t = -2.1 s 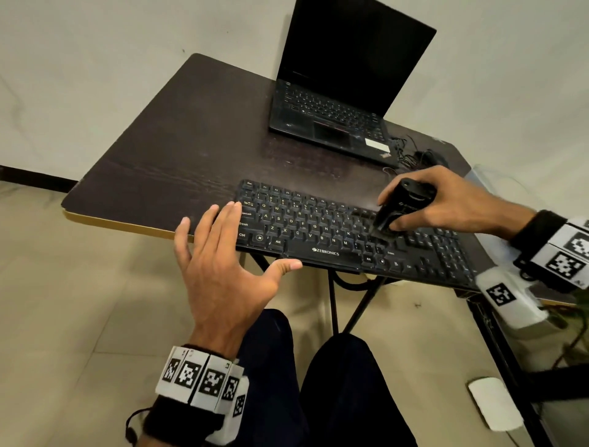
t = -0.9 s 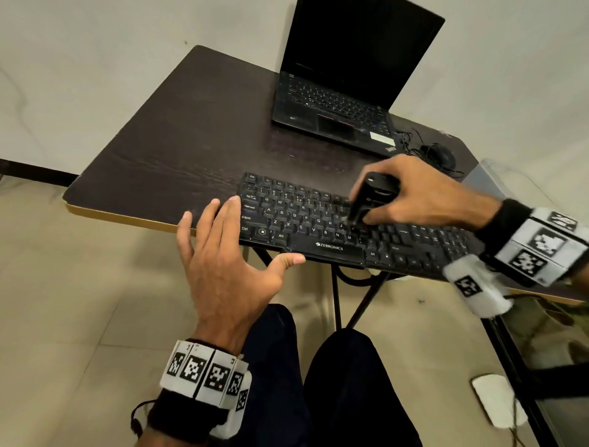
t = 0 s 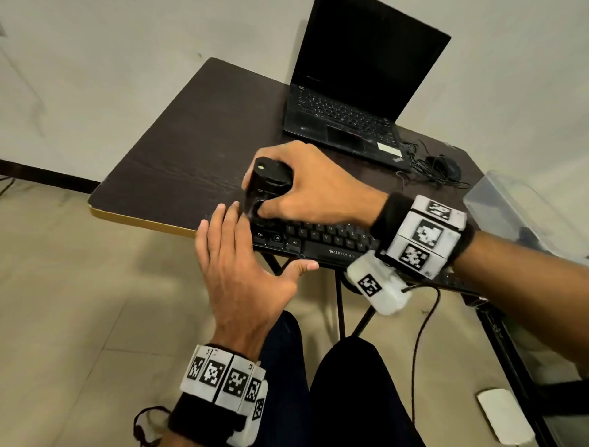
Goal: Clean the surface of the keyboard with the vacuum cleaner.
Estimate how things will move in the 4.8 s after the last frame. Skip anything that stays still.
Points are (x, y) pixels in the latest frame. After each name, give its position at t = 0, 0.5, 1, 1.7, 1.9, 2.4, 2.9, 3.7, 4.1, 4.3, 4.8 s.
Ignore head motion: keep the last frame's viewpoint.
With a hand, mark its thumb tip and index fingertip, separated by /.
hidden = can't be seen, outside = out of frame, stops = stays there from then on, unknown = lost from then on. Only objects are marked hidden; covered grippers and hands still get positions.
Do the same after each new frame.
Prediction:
small black handheld vacuum cleaner: (267, 187) (441, 228) (324, 207) (440, 237) (441, 241) (263, 211) (445, 261) (432, 251) (507, 272) (508, 270) (439, 261)
left hand: (315, 255)/(242, 222) (314, 256)/(241, 219) (313, 257)/(242, 219) (315, 257)/(242, 220) (314, 256)/(242, 220) (292, 253)/(244, 215) (311, 258)/(240, 221) (379, 278)/(358, 230) (425, 284)/(377, 204) (419, 284)/(372, 209) (405, 279)/(357, 210)
right hand: (261, 210)/(255, 196) (433, 252)/(422, 233) (315, 229)/(306, 210) (430, 262)/(420, 242) (429, 263)/(419, 243) (264, 234)/(255, 222) (425, 281)/(421, 260) (417, 262)/(421, 233) (489, 280)/(502, 267) (489, 277)/(502, 269) (432, 272)/(438, 240)

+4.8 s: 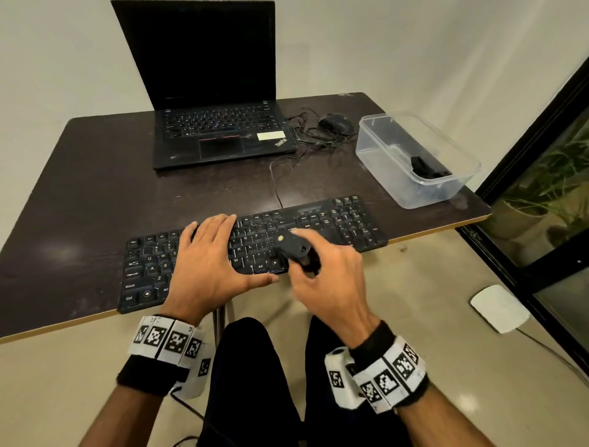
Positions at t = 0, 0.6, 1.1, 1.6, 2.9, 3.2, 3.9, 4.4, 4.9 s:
small black handheld vacuum cleaner: (294, 250) (378, 215) (373, 211) (358, 208) (343, 194) (326, 192) (337, 178) (364, 188) (383, 221)
left hand: (277, 276)/(233, 222) (270, 278)/(228, 222) (258, 282)/(216, 224) (258, 282)/(217, 225) (259, 282)/(217, 224) (259, 282)/(217, 225) (259, 282)/(217, 225) (259, 282)/(217, 224) (258, 281)/(217, 221)
right hand: (291, 263)/(289, 231) (369, 232)/(370, 216) (364, 229)/(361, 209) (349, 224)/(346, 206) (336, 211)/(335, 193) (318, 210)/(316, 187) (328, 195)/(332, 178) (355, 199)/(363, 186) (369, 235)/(378, 220)

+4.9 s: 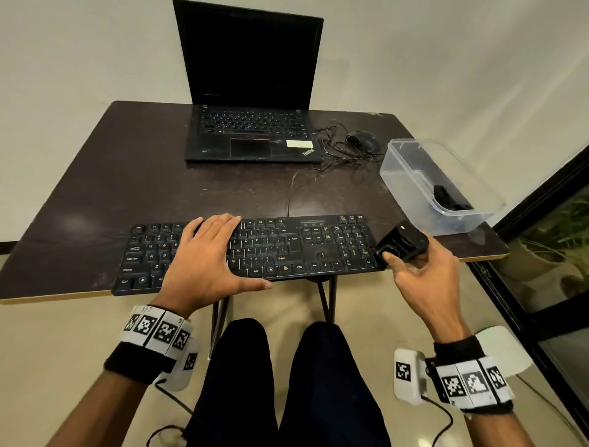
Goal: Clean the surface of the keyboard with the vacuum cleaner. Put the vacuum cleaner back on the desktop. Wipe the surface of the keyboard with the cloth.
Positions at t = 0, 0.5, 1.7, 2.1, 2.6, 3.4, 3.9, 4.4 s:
small black handheld vacuum cleaner: (399, 244) (380, 254) (357, 191) (352, 187) (357, 186) stops
small black cloth: (450, 200) (450, 200) (450, 200) (450, 200) (450, 200) (440, 191) (434, 156) (267, 274)
left hand: (271, 284)/(238, 218) (272, 284)/(240, 219) (272, 282)/(242, 213) (272, 280)/(239, 211) (272, 280)/(240, 209) (272, 281)/(242, 214) (272, 281)/(242, 213) (176, 307)/(128, 240)
right hand: (384, 256)/(395, 242) (372, 257)/(379, 243) (356, 178)/(358, 177) (356, 183)/(362, 167) (357, 223)/(357, 213) (435, 200)/(441, 199) (433, 152)/(434, 140) (258, 272)/(257, 250)

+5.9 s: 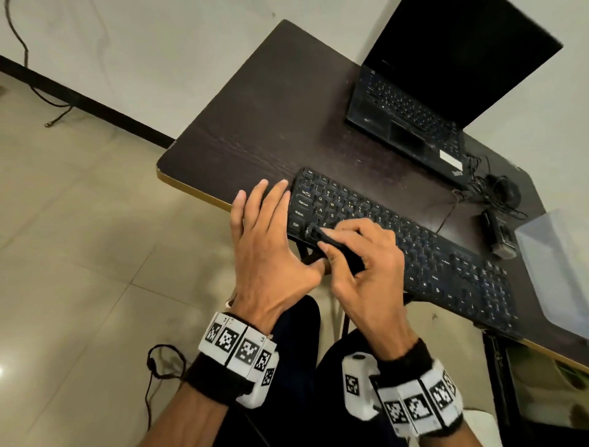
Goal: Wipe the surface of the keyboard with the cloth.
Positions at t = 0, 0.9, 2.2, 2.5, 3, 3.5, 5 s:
small black cloth: (335, 247) (339, 245) (324, 220) (312, 209) (301, 184) (299, 197) (329, 177)
left hand: (324, 249)/(282, 193) (328, 258)/(279, 194) (344, 264)/(269, 193) (346, 264)/(260, 190) (349, 264)/(252, 181) (351, 260)/(252, 181) (348, 266)/(289, 183)
right hand: (327, 245)/(322, 235) (335, 240)/(323, 230) (324, 218)/(306, 216) (314, 210)/(298, 211) (288, 189)/(290, 187) (285, 211)/(284, 207) (321, 183)/(326, 182)

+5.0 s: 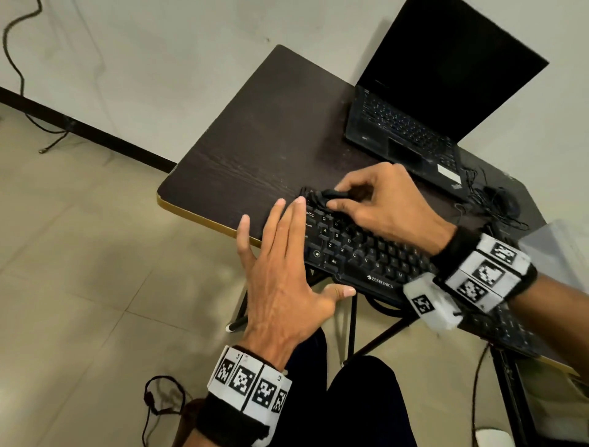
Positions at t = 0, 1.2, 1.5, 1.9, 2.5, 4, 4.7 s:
small black cloth: (336, 197) (335, 190) (334, 187) (374, 212) (394, 220) (315, 187) (345, 211)
left hand: (359, 289)/(296, 204) (365, 287)/(295, 217) (363, 289)/(294, 219) (364, 287)/(295, 218) (361, 288)/(293, 217) stops
right hand: (327, 203)/(332, 202) (323, 192)/(333, 195) (324, 190)/(335, 191) (359, 213)/(368, 219) (393, 225)/(397, 230) (306, 196)/(314, 195) (333, 216)/(346, 220)

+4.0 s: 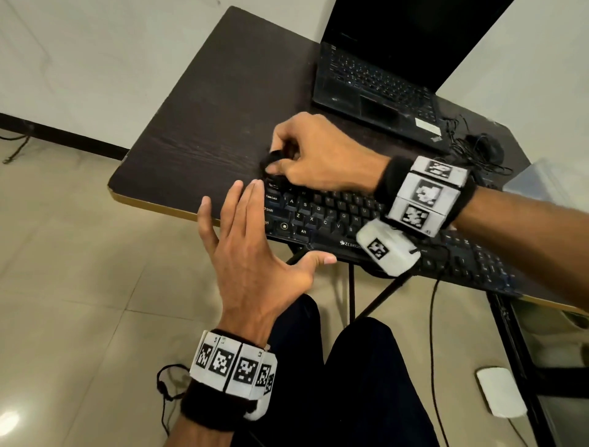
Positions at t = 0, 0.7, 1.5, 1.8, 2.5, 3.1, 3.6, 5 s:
small black cloth: (279, 159) (314, 180) (346, 200) (273, 172) (330, 211) (328, 212) (327, 227) (289, 210)
left hand: (335, 253)/(254, 193) (334, 250)/(255, 192) (334, 253)/(255, 193) (337, 254)/(240, 184) (336, 257)/(245, 186) (337, 258)/(245, 186) (335, 257)/(246, 183) (313, 250)/(238, 183)
right hand: (271, 170)/(279, 167) (304, 187)/(317, 189) (341, 205)/(351, 208) (263, 176)/(272, 180) (322, 214)/(332, 218) (321, 215)/(328, 217) (318, 232)/(328, 229) (283, 214)/(287, 212)

